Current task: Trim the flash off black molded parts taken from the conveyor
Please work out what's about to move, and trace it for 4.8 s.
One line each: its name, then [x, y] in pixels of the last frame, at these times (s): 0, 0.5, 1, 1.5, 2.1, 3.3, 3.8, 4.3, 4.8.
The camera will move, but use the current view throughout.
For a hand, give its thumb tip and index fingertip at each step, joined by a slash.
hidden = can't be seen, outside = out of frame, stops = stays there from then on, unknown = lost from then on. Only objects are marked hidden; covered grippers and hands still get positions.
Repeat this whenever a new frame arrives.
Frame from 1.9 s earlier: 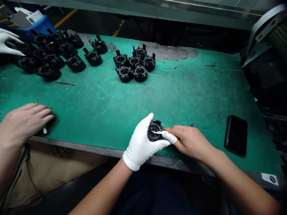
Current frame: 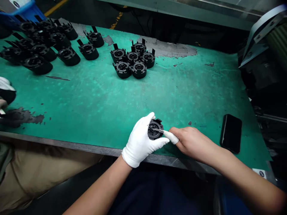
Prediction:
black round molded part: [155, 130] [155, 130] [155, 129] [155, 130] [159, 136] [158, 140] stops
small trimming knife: [164, 132] [168, 127] [166, 123] [167, 135] [167, 120] [172, 140] [174, 140] [171, 139] [173, 144]
left hand: [168, 142]/[153, 114] [168, 142]/[153, 114] [168, 141]/[153, 115] [168, 142]/[154, 116] [166, 159]/[147, 132] [167, 152]/[153, 136] [167, 158]/[152, 123] [166, 152]/[160, 126] [167, 154]/[160, 127]
right hand: [175, 137]/[174, 140] [179, 130]/[168, 126] [179, 126]/[167, 121] [177, 142]/[167, 134] [173, 132]/[165, 123] [176, 152]/[168, 142] [183, 149]/[174, 141] [182, 149]/[173, 140] [186, 152]/[175, 146]

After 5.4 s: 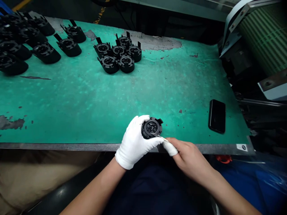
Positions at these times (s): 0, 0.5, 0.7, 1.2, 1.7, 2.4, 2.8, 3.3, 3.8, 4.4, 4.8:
black round molded part: [152, 128] [153, 129] [153, 128] [154, 128] [152, 126] [153, 121] [155, 126] [155, 127] [156, 126] [149, 118] [149, 118]
small trimming knife: [165, 140] [163, 129] [163, 129] [166, 135] [167, 131] [168, 123] [169, 134] [166, 136] [166, 135] [162, 120] [160, 115]
left hand: [163, 139]/[152, 119] [163, 136]/[155, 121] [163, 135]/[155, 122] [166, 135]/[152, 124] [162, 138]/[153, 116] [161, 134]/[156, 111] [167, 136]/[152, 114] [168, 139]/[153, 115] [166, 139]/[155, 112] [158, 125]/[147, 103] [157, 125]/[148, 104]
right hand: [171, 146]/[163, 141] [173, 136]/[167, 128] [172, 133]/[166, 126] [176, 141]/[170, 133] [178, 135]/[172, 130] [179, 126]/[172, 122] [178, 142]/[168, 136] [175, 142]/[165, 139] [178, 140]/[167, 140] [172, 121]/[164, 118] [173, 117]/[163, 112]

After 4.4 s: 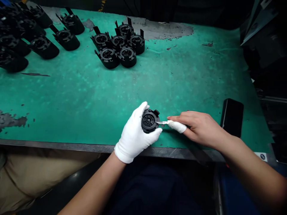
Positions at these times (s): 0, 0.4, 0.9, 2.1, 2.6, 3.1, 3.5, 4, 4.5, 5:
black round molded part: [150, 121] [150, 121] [152, 120] [157, 123] [159, 124] [160, 124] [154, 130] [154, 130] [151, 136] [151, 128]
small trimming knife: [165, 122] [162, 117] [162, 116] [171, 127] [170, 128] [171, 129] [160, 147] [157, 162] [202, 145] [167, 125]
left hand: [160, 129]/[147, 103] [159, 128]/[149, 105] [164, 127]/[149, 106] [161, 138]/[165, 110] [163, 140]/[170, 110] [163, 141]/[168, 112] [163, 138]/[152, 118] [165, 140]/[147, 115] [150, 143]/[147, 118] [166, 135]/[147, 114]
right hand: [176, 125]/[168, 120] [177, 119]/[166, 113] [172, 121]/[165, 114] [182, 135]/[175, 134] [179, 133]/[175, 134] [179, 134]/[181, 139] [163, 156]/[160, 161] [153, 168]/[151, 174] [201, 151]/[189, 150] [176, 128]/[167, 124]

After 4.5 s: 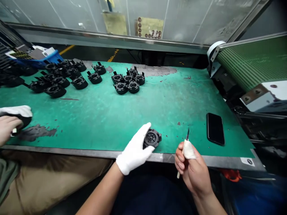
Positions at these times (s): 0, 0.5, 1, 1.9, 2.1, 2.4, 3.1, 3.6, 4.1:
black round molded part: [152, 139] [152, 133] [153, 133] [153, 148] [158, 164] [157, 163] [159, 163] [160, 169] [152, 162]
small trimming knife: [187, 141] [164, 132] [162, 123] [168, 151] [173, 163] [166, 165] [165, 160] [178, 174] hidden
left hand: [152, 145]/[149, 125] [164, 138]/[149, 123] [162, 138]/[150, 123] [147, 139]/[150, 133] [153, 159]/[158, 151] [151, 162]/[156, 155] [152, 163]/[159, 157] [157, 173]/[157, 157] [156, 166]/[151, 146]
right hand: [186, 145]/[179, 147] [170, 133]/[164, 132] [168, 124]/[162, 123] [156, 155]/[153, 150] [173, 165]/[162, 168] [170, 166]/[163, 171] [168, 161]/[174, 176] [171, 178]/[164, 157] unknown

